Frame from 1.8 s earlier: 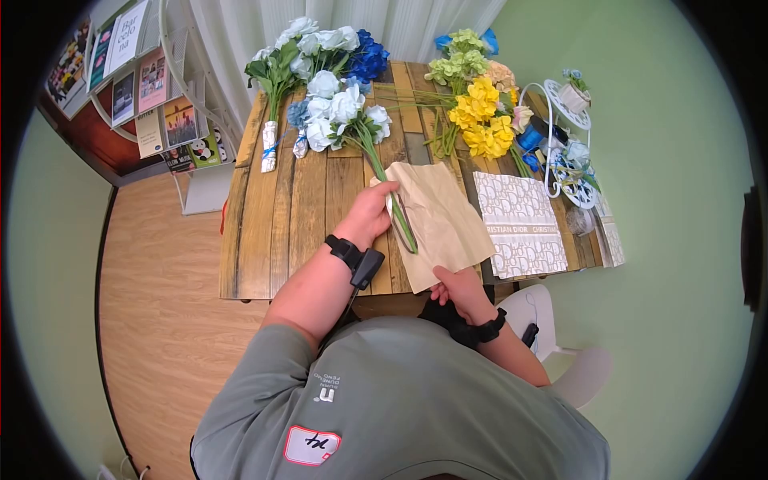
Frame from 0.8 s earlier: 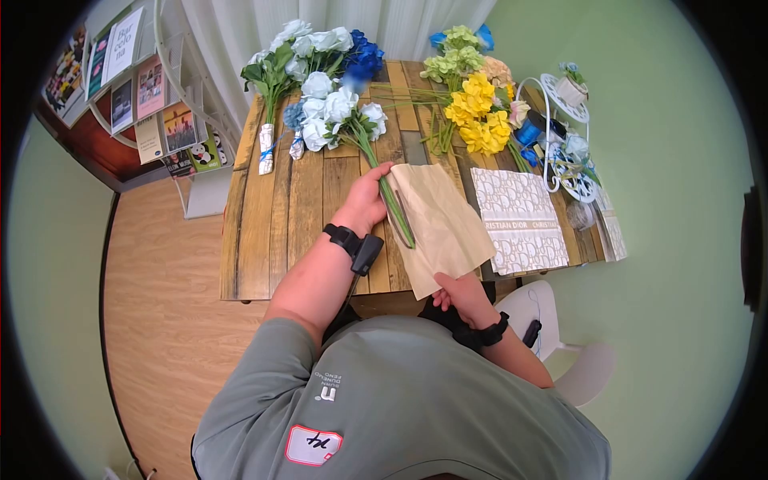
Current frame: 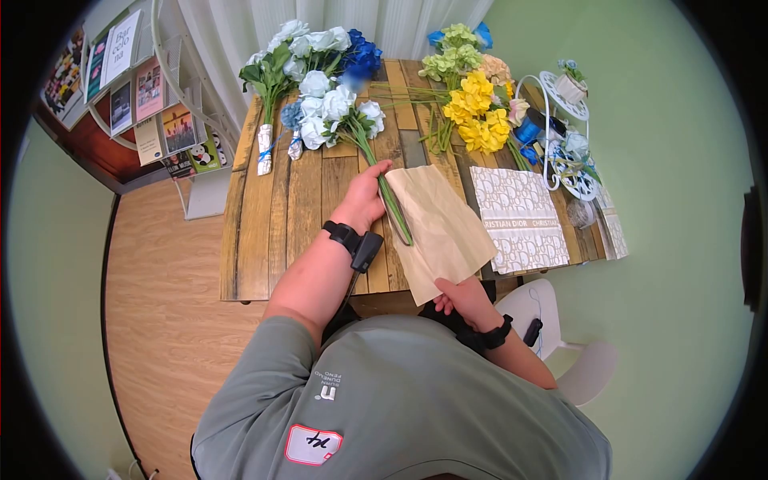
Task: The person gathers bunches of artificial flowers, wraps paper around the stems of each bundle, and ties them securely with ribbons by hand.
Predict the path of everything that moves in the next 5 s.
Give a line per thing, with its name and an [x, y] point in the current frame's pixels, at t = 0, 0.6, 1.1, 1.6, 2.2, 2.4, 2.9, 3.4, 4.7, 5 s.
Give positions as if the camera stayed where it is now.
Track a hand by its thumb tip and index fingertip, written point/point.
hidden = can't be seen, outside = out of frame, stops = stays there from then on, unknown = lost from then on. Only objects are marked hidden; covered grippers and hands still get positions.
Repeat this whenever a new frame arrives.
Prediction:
pale blue rose bouquet with daisies: [344, 122] [344, 121] [347, 112] [357, 70] [376, 26] [381, 25] [411, 21] [381, 36] [366, 61] [365, 61]
patterned wrapping paper with tan back: [437, 230] [438, 227] [380, 239] [382, 250] [364, 228] [380, 227] [373, 239] [385, 234] [420, 209] [391, 205]
left hand: [386, 162]/[394, 163] [384, 160]/[393, 161] [388, 147]/[383, 158] [406, 130]/[403, 138] [410, 121]/[407, 124] [417, 124]/[416, 124] [413, 138]/[438, 147] [408, 157]/[417, 160] [385, 154]/[389, 148] [377, 152]/[384, 148]
right hand: [437, 280]/[435, 284] [482, 234]/[476, 219] [441, 298]/[426, 273] [407, 193]/[402, 184] [385, 180]/[386, 166] [387, 181]/[390, 161] [406, 183]/[394, 161] [412, 186]/[401, 176] [454, 163]/[446, 165] [408, 177]/[415, 184]

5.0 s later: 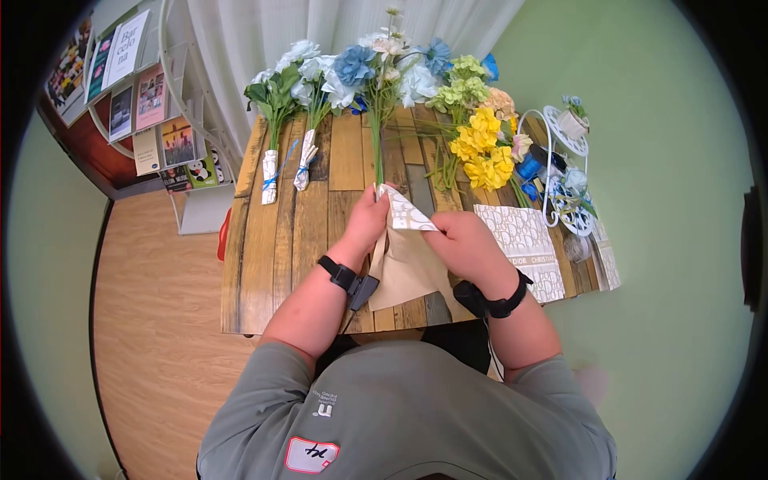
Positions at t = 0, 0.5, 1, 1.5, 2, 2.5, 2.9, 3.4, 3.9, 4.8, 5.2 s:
pale blue rose bouquet with daisies: [382, 96] [386, 100] [369, 94] [350, 92] [341, 100] [308, 105] [311, 103] [321, 104] [306, 107] stops
patterned wrapping paper with tan back: [404, 250] [384, 255] [387, 257] [390, 255] [383, 247] [422, 214] [419, 214] [429, 213] [417, 211] [400, 209] [409, 215]
left hand: [389, 192]/[395, 188] [377, 186]/[391, 187] [382, 188]/[385, 182] [364, 177]/[380, 184] [362, 185]/[373, 176] [366, 180]/[371, 169] [367, 177]/[371, 168] [376, 183]/[375, 171] [369, 182]/[363, 168] [372, 184]/[367, 171] [368, 181]/[362, 166]
right hand: [427, 229]/[433, 234] [372, 229]/[377, 245] [370, 219]/[375, 241] [432, 269]/[427, 259] [423, 286]/[430, 259] [447, 261]/[437, 264] [451, 263]/[449, 250] [458, 259]/[456, 246] [450, 281]/[453, 270] [393, 256]/[397, 251] [397, 267]/[401, 271]

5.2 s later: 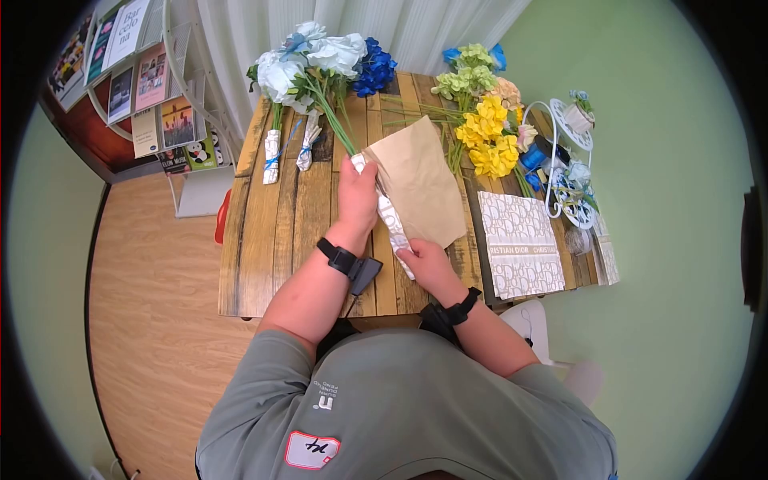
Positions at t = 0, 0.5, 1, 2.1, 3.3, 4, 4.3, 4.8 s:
pale blue rose bouquet with daisies: [314, 82] [301, 73] [316, 42] [335, 53] [386, 44] [420, 47] [399, 55] [379, 58]
patterned wrapping paper with tan back: [414, 198] [401, 188] [430, 176] [436, 184] [401, 226] [402, 240] [402, 251] [410, 226]
left hand: [374, 161]/[368, 146] [374, 146]/[370, 131] [388, 136]/[383, 119] [387, 143]/[384, 130] [390, 142]/[412, 130] [418, 159]/[443, 152] [411, 179]/[440, 182] [405, 174]/[410, 169]
right hand: [400, 251]/[404, 255] [443, 250]/[437, 238] [444, 239]/[431, 233] [476, 222]/[475, 205] [429, 199]/[417, 193] [423, 216]/[408, 198] [423, 221]/[400, 208] [442, 210]/[425, 198]

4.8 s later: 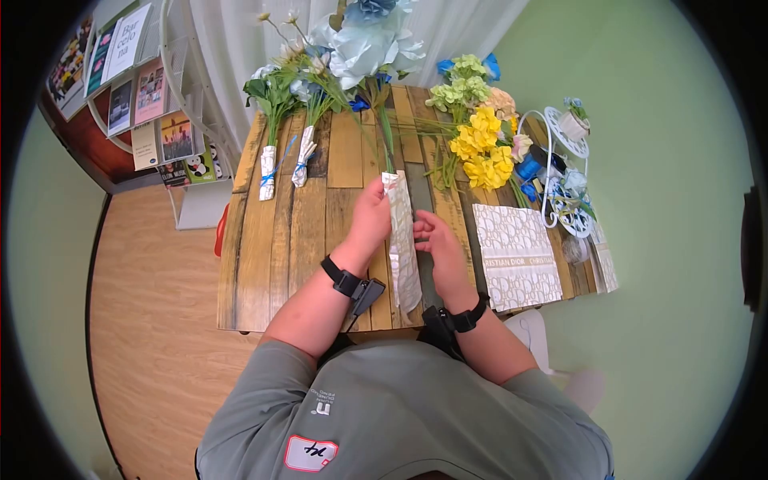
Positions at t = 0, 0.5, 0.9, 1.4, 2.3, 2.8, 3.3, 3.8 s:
pale blue rose bouquet with daisies: [370, 74] [386, 72] [381, 71] [383, 76] [382, 76] [369, 76] [389, 68] [357, 59]
patterned wrapping paper with tan back: [403, 242] [385, 230] [379, 227] [406, 236] [392, 234] [395, 233] [399, 231] [395, 226]
left hand: [398, 191]/[402, 186] [382, 192]/[389, 179] [374, 190]/[386, 185] [394, 191]/[392, 187] [377, 178]/[398, 174] [392, 182]/[396, 182] [396, 188]/[407, 177] [387, 182]/[395, 168]
right hand: [433, 227]/[417, 214] [389, 268]/[413, 207] [371, 258]/[396, 206] [427, 221]/[429, 227] [385, 229]/[389, 230] [389, 228]/[392, 230] stops

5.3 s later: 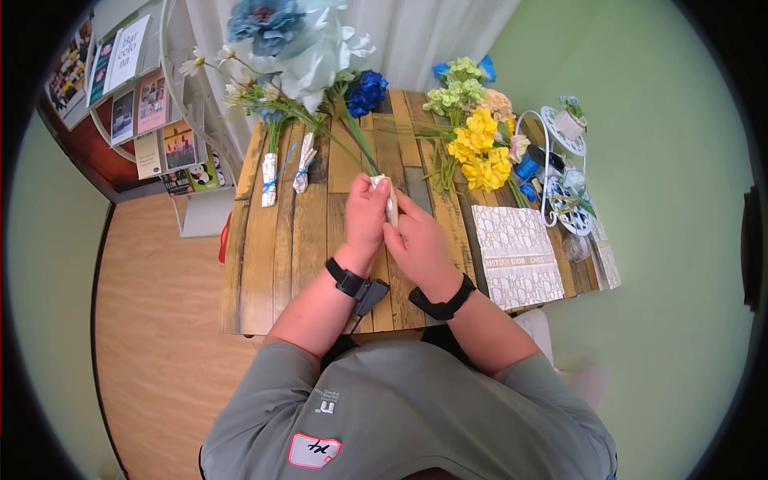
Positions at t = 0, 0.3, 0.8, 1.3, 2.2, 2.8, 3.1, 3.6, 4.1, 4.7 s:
pale blue rose bouquet with daisies: [312, 82] [389, 36] [399, 44] [340, 56] [298, 77] [329, 68] [316, 65] [311, 65] [315, 61] [357, 61]
patterned wrapping paper with tan back: [391, 214] [415, 204] [416, 202] [411, 195] [405, 192] [413, 197] [411, 198] [406, 196] [399, 209] [408, 220]
left hand: [384, 181]/[382, 183] [414, 157]/[418, 160] [422, 165]/[422, 158] [398, 149]/[397, 141] [373, 141]/[369, 133] [389, 148]/[386, 139] [380, 141]/[376, 132] [375, 139]/[371, 129] [375, 139]/[375, 127] [396, 150]/[408, 139]
right hand: [388, 231]/[391, 219] [411, 210]/[412, 201] [419, 206]/[417, 189] [421, 223]/[430, 213] [448, 247]/[455, 229] [413, 237]/[416, 229] [429, 265]/[428, 263] [438, 243]/[446, 246] [433, 258]/[437, 257] [410, 212]/[402, 208]

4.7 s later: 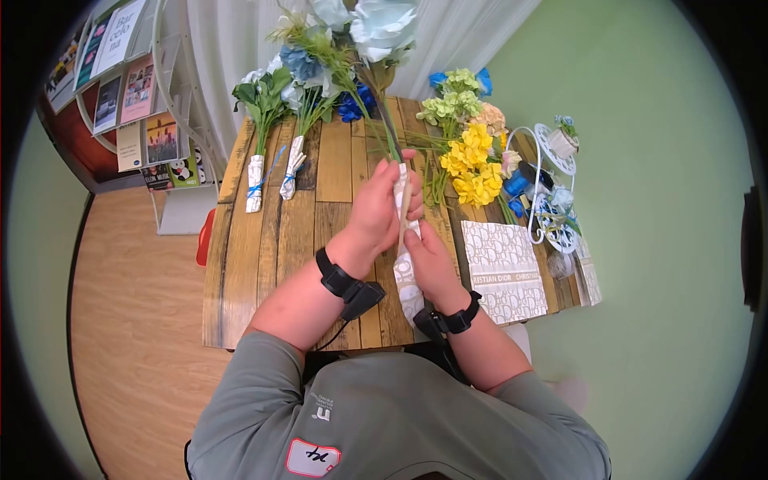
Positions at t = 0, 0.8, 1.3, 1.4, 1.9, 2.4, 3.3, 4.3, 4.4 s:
pale blue rose bouquet with daisies: [366, 66] [408, 68] [415, 72] [415, 73] [411, 101] [444, 108] [470, 114] [468, 118] [479, 127]
patterned wrapping paper with tan back: [406, 240] [417, 240] [419, 241] [417, 244] [415, 250] [423, 261] [421, 266] [417, 275] [417, 274]
left hand: [400, 166]/[412, 155] [420, 179]/[418, 162] [429, 182]/[438, 182] [426, 182]/[436, 185] [424, 183]/[433, 188] [437, 199]/[443, 204] [444, 210]/[451, 214] [435, 199]/[452, 208] [444, 208]/[457, 220]
right hand: [408, 231]/[399, 226] [406, 240]/[401, 245] [407, 249]/[402, 251] [405, 256]/[401, 254] [412, 279]/[403, 271] [421, 268]/[435, 260] [441, 246]/[427, 248] [442, 270]/[441, 265] [436, 272]/[434, 267]

